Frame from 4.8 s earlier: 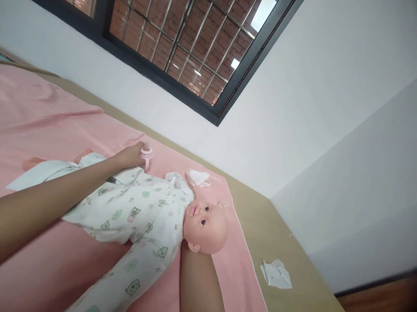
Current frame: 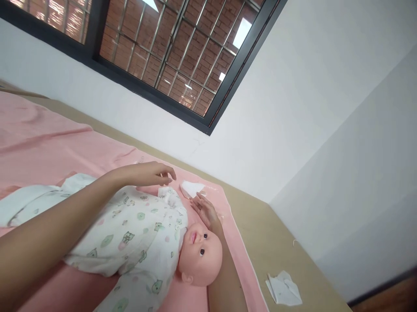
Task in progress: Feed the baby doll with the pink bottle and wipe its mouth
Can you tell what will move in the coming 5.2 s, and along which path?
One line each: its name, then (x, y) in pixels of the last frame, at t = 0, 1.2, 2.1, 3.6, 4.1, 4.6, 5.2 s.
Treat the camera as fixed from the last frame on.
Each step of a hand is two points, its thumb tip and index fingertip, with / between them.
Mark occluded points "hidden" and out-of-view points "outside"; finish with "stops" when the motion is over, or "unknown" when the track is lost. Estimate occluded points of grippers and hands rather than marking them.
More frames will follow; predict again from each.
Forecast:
white tissue: (192, 188) (199, 198) (187, 223) (182, 232) (184, 235) (187, 231) (190, 225)
left hand: (170, 180)/(173, 180) (192, 204)/(190, 199) (189, 218)/(182, 217) (175, 223)/(178, 234) (174, 221)/(183, 240) (180, 224)/(185, 236) (184, 218)/(189, 228)
right hand: (201, 198)/(198, 193) (207, 187)/(211, 174) (197, 205)/(198, 198) (200, 206)/(200, 202) stops

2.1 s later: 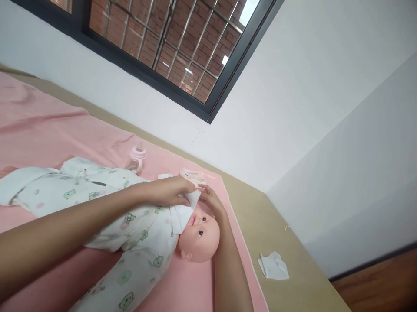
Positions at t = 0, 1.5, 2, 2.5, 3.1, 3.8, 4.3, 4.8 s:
white tissue: (187, 208) (181, 216) (184, 218) (187, 214) (190, 210) (188, 213) (187, 211) (188, 204)
left hand: (189, 202)/(182, 202) (175, 207)/(178, 217) (174, 205)/(183, 222) (180, 207)/(185, 219) (184, 202)/(189, 212) (183, 208)/(191, 222) (182, 207)/(188, 222) (186, 200)/(186, 206)

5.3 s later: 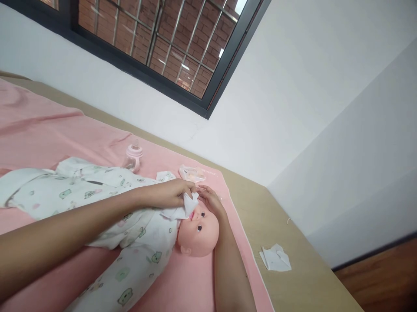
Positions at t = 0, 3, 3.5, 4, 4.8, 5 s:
pink baby bottle: (134, 156) hidden (136, 157) (146, 147) (180, 175) (178, 170)
white tissue: (186, 206) (194, 171) (194, 171) (194, 171) hidden hidden
clear bottle cap: hidden (216, 190) (218, 202) (218, 199) (200, 163) (198, 158)
right hand: (200, 189)/(199, 185) (221, 182)/(218, 179) (217, 193)/(228, 195) (215, 196)/(223, 190) (192, 171)/(208, 149) (194, 172)/(206, 145)

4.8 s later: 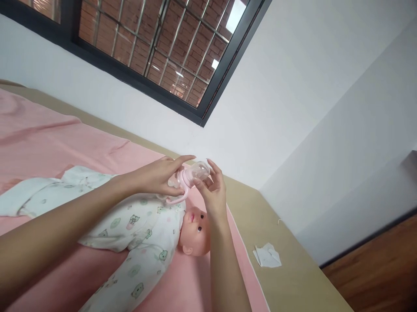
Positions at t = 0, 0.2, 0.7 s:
left hand: (182, 189)/(194, 157) (182, 185)/(193, 153) (190, 197)/(194, 174)
right hand: (194, 177)/(206, 158) (196, 179)/(205, 154) (167, 203)/(202, 156)

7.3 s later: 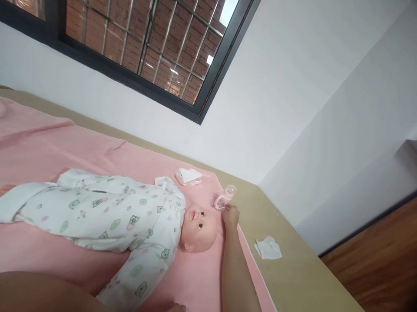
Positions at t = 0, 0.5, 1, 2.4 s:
pink baby bottle: (223, 200) (223, 199) (224, 188) (179, 184)
clear bottle cap: (230, 192) (230, 192) (232, 183) (198, 181)
right hand: (228, 208)/(225, 204) (233, 190)/(240, 188) (227, 182)/(236, 176) (184, 188)/(195, 169)

